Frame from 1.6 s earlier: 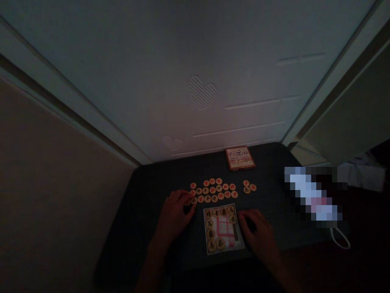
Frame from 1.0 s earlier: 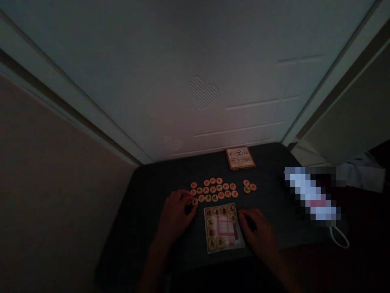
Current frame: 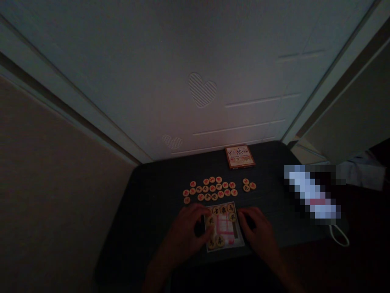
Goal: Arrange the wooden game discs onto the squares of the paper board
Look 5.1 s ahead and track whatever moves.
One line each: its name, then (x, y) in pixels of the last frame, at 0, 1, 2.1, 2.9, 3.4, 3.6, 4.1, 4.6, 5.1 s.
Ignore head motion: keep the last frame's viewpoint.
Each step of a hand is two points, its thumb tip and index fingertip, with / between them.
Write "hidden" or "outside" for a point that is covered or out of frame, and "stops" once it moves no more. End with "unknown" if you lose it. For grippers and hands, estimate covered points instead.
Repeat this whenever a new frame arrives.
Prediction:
round wooden disc with black character: (210, 221) (230, 235) (230, 240) stops
round wooden disc with black character: (205, 189) (205, 189) (205, 189) (205, 189) (205, 189) (205, 189) (206, 189) (212, 200) (230, 227)
left hand: (207, 224)/(209, 214) (233, 250)/(236, 231) (229, 255)/(234, 237) (229, 249)/(231, 232) (201, 200)/(202, 194) (203, 194)/(205, 190) (207, 191)/(207, 190) (214, 203)/(215, 200) (232, 232)/(231, 228)

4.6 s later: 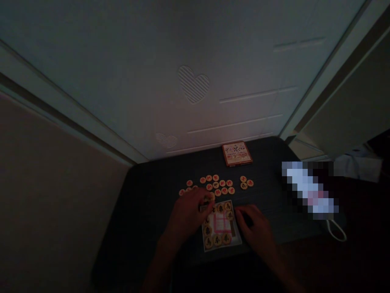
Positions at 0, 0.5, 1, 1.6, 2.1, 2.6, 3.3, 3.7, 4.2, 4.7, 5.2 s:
round wooden disc with black character: (208, 199) (227, 226) (231, 227) stops
left hand: (210, 202)/(211, 199) (229, 231)/(228, 228) (232, 233)/(231, 225) (231, 231)/(231, 230) (231, 231)/(232, 230) (227, 227)/(229, 225) (210, 212)/(211, 211) (197, 220)/(198, 218) (199, 227)/(201, 226) stops
right hand: (239, 213)/(235, 212) (239, 213)/(235, 212) (239, 213)/(235, 212) (239, 213)/(235, 212) (239, 214)/(235, 212) (239, 213)/(235, 212) (239, 213)/(235, 212) (238, 214)/(235, 212) (235, 216)/(233, 214) (220, 191)/(218, 188) (214, 188)/(215, 188)

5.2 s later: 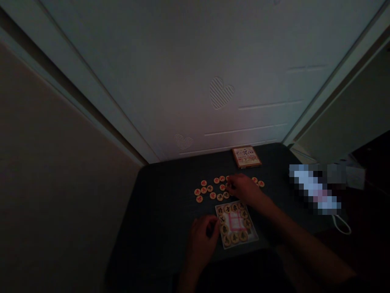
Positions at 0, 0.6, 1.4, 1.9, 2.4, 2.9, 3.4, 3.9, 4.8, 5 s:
round wooden disc with black character: (229, 186) (236, 191) (252, 231) stops
left hand: (218, 222)/(219, 223) (218, 223)/(219, 223) (219, 222)/(219, 222) (219, 221)/(219, 223) (219, 221)/(218, 223) (219, 221)/(218, 223) (218, 222)/(218, 223) (219, 221)/(218, 223) (224, 234)/(226, 227) (227, 248)/(229, 230)
right hand: (229, 187)/(229, 187) (237, 193)/(235, 190) (258, 239)/(247, 235) (259, 242)/(249, 241) (260, 237)/(254, 236) (250, 228)/(253, 229) (251, 225)/(253, 226) (245, 217)/(250, 221) (247, 233)/(239, 233) (248, 239)/(240, 242)

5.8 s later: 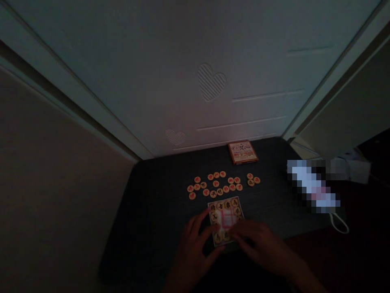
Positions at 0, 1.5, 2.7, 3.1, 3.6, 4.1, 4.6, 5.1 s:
left hand: (216, 245)/(219, 227) (205, 218)/(207, 209) (205, 218)/(208, 210) (205, 217)/(209, 211) (204, 216)/(208, 211) (201, 193)/(205, 188) (203, 187)/(207, 187) (203, 188)/(208, 187)
right hand: (238, 239)/(229, 238) (245, 213)/(241, 211) (252, 194)/(249, 187) (253, 195)/(249, 188) stops

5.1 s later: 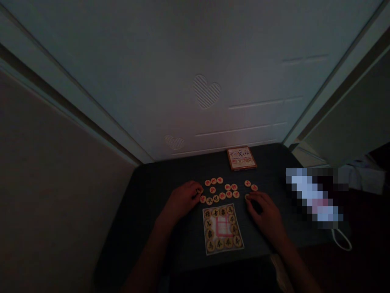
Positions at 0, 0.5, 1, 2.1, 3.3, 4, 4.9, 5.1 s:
round wooden disc with black character: (200, 191) (214, 224) (216, 226) hidden hidden (216, 222) stops
left hand: (199, 194)/(203, 193) (215, 228)/(218, 225) (217, 230)/(217, 227) (217, 228)/(217, 226) (216, 226)/(215, 227) (192, 206)/(193, 202) (188, 205)/(187, 201) (188, 206)/(186, 201)

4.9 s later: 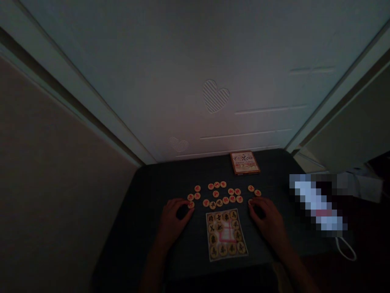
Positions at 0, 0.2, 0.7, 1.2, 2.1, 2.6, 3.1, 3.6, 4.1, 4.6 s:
round wooden disc with black character: (250, 202) (250, 202) (250, 203) (233, 224) (227, 227) (226, 227) (227, 228) (226, 226) hidden hidden
right hand: (251, 207)/(250, 203) (251, 208)/(250, 203) (251, 210)/(250, 203) (236, 230)/(233, 223) (231, 233)/(227, 228) (230, 233)/(227, 231) (231, 232)/(228, 232) (227, 233)/(226, 232) (224, 232)/(226, 232) (225, 231)/(224, 232)

